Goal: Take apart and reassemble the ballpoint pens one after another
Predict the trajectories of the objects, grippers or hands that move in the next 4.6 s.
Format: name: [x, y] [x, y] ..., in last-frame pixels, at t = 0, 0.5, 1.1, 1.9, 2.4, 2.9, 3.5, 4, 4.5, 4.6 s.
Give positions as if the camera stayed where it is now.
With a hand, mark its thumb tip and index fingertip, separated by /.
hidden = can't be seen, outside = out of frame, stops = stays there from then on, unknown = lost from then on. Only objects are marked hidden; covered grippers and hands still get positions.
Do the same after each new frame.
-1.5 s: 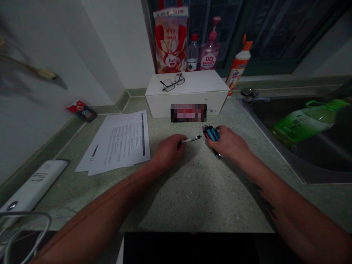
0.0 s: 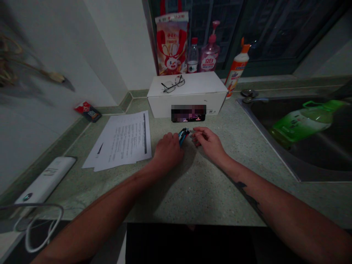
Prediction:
bunch of ballpoint pens: [181, 138] [179, 137] [150, 136] [153, 137] [146, 140] stops
left hand: [177, 146]/[177, 140] [169, 144]/[170, 141] [146, 143]/[144, 138] [151, 142]/[148, 142] [180, 139]/[178, 139] [177, 138]/[178, 137] [177, 136]/[179, 135] [180, 138]/[184, 137] stops
right hand: [195, 133]/[193, 130] [196, 133]/[193, 131] [196, 132]/[193, 128] [193, 133]/[189, 130] [186, 138]/[180, 135] [188, 136]/[184, 137] [191, 135]/[187, 136] [189, 138]/[185, 139] stops

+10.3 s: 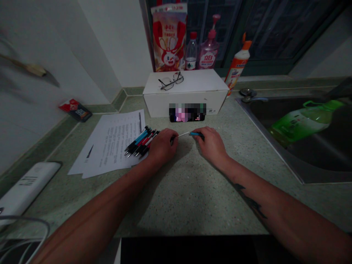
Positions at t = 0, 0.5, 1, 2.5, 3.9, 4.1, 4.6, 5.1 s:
blue ballpoint pen: [196, 134] [191, 139] [191, 139] [190, 139] [191, 137] [193, 137] [193, 136] [189, 141]
right hand: [196, 135]/[191, 134] [195, 139]/[187, 138] [196, 139]/[187, 139] [197, 139]/[187, 140] [199, 138]/[189, 136] [200, 137]/[192, 136] [196, 138]/[191, 138] [190, 141]/[188, 143]

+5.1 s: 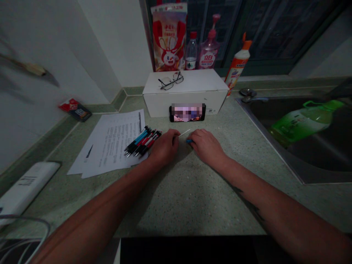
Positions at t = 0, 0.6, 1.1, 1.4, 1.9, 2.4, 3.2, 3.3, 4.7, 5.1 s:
blue ballpoint pen: [189, 141] [189, 140] [190, 138] [190, 136] [189, 139] [188, 139] [189, 137] [192, 134] hidden hidden
left hand: [176, 138]/[179, 136] [180, 143]/[180, 143] [183, 141]/[182, 145] [182, 138]/[182, 141] [182, 139]/[183, 141] [182, 139]/[183, 139] [182, 139]/[184, 138] [179, 138]/[182, 138] [179, 141]/[184, 142] [180, 142]/[184, 139]
right hand: [190, 141]/[188, 143] [189, 141]/[187, 142] [188, 139]/[186, 141] [189, 137]/[185, 139] [189, 139]/[185, 139] [189, 140]/[185, 139] [189, 139]/[183, 137] [191, 136]/[188, 135] [193, 137]/[188, 135] [191, 139]/[188, 140]

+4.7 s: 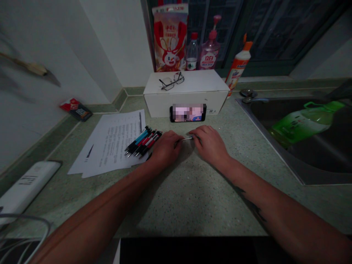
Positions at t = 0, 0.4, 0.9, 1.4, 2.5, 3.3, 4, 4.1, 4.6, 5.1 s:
right hand: [194, 137]/[188, 135] [191, 139]/[189, 140] [191, 140]/[188, 141] [192, 140]/[189, 141] [195, 139]/[192, 140] [190, 144]/[184, 142] [190, 140]/[184, 140] [190, 140]/[185, 141] [188, 140]/[186, 141] [187, 142]/[185, 140]

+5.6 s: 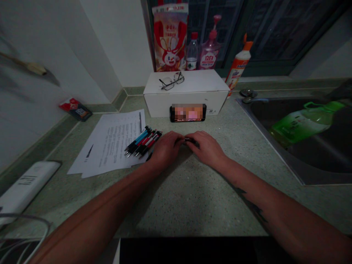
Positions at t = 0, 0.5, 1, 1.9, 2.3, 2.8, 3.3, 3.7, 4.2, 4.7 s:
left hand: [181, 140]/[183, 142] [181, 141]/[183, 142] [181, 141]/[183, 142] [180, 143]/[182, 143] [177, 139]/[179, 140] [162, 138]/[169, 135] [164, 139]/[176, 132] [177, 139]/[186, 133] [182, 141]/[189, 135] [180, 139]/[182, 139]
right hand: [187, 142]/[184, 141] [187, 143]/[185, 141] [187, 143]/[186, 142] [190, 144]/[188, 143] [190, 144]/[188, 143] [189, 143]/[188, 142] [189, 141]/[187, 141] [188, 143]/[180, 139] [189, 142]/[183, 141] [191, 136]/[187, 136]

